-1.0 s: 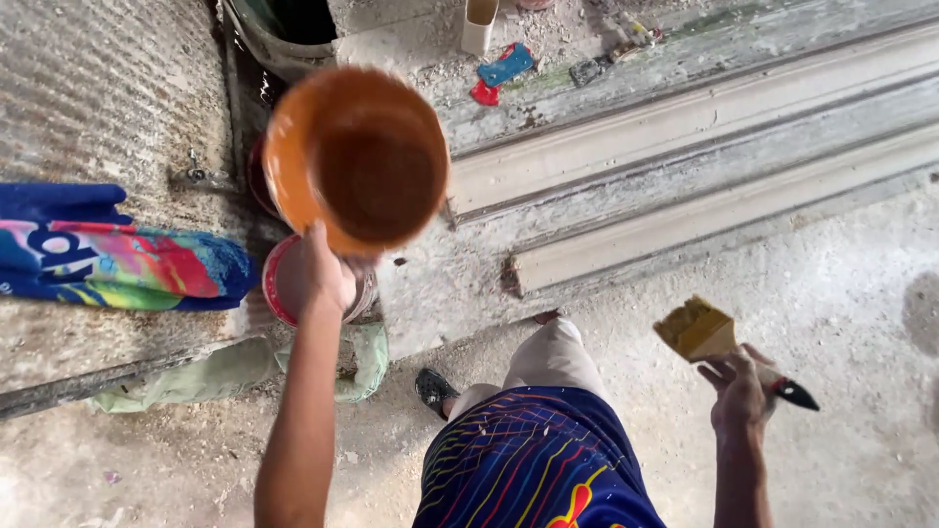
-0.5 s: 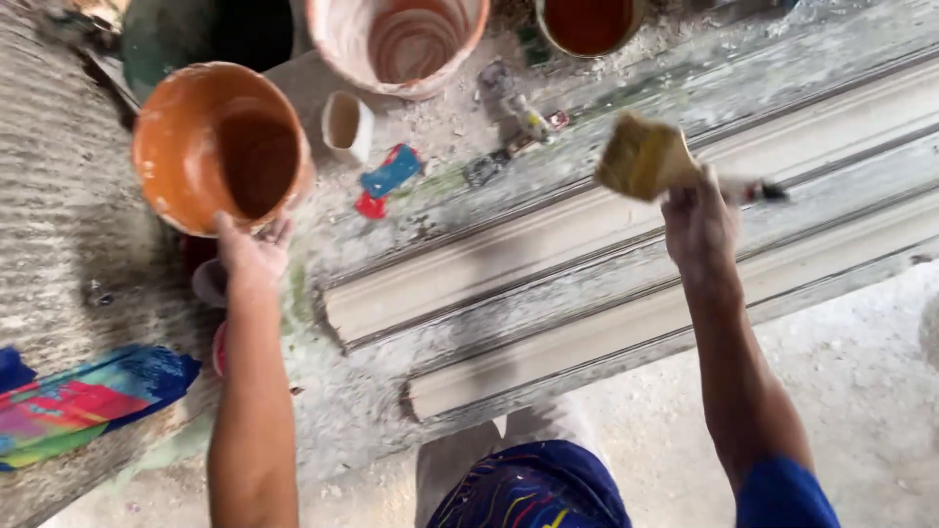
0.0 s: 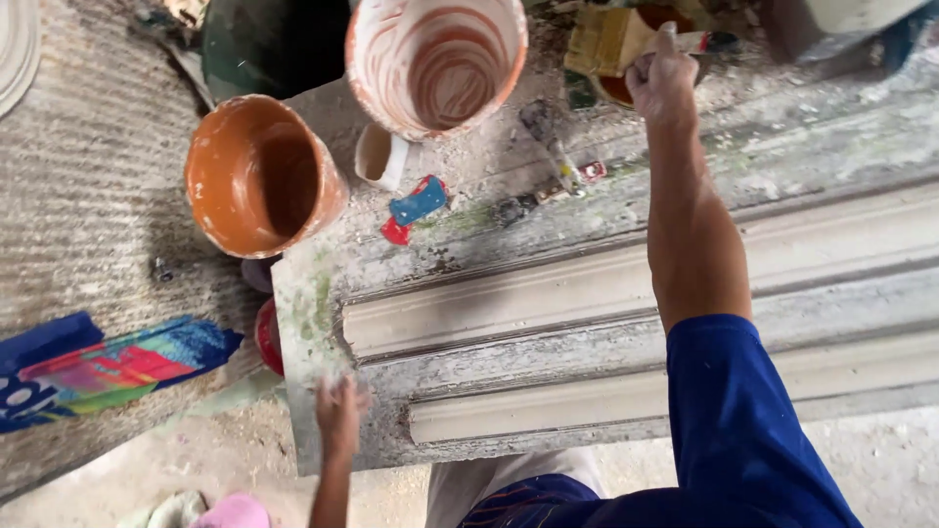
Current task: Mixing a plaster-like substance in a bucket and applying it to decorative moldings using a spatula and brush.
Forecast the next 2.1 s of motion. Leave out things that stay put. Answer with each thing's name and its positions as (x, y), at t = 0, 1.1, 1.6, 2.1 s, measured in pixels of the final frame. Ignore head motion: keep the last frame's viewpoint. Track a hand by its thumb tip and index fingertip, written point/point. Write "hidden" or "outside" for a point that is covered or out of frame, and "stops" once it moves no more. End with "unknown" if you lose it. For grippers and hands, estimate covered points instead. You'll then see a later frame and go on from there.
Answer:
wide paintbrush with yellowish bristles: (628, 43) hidden (550, 188) hidden
left hand: (347, 373)/(323, 367) (485, 432)/(477, 405) (428, 482)/(420, 467) outside
right hand: (671, 22)/(664, 56) (679, 509)/(684, 498) (580, 502)/(579, 483) outside

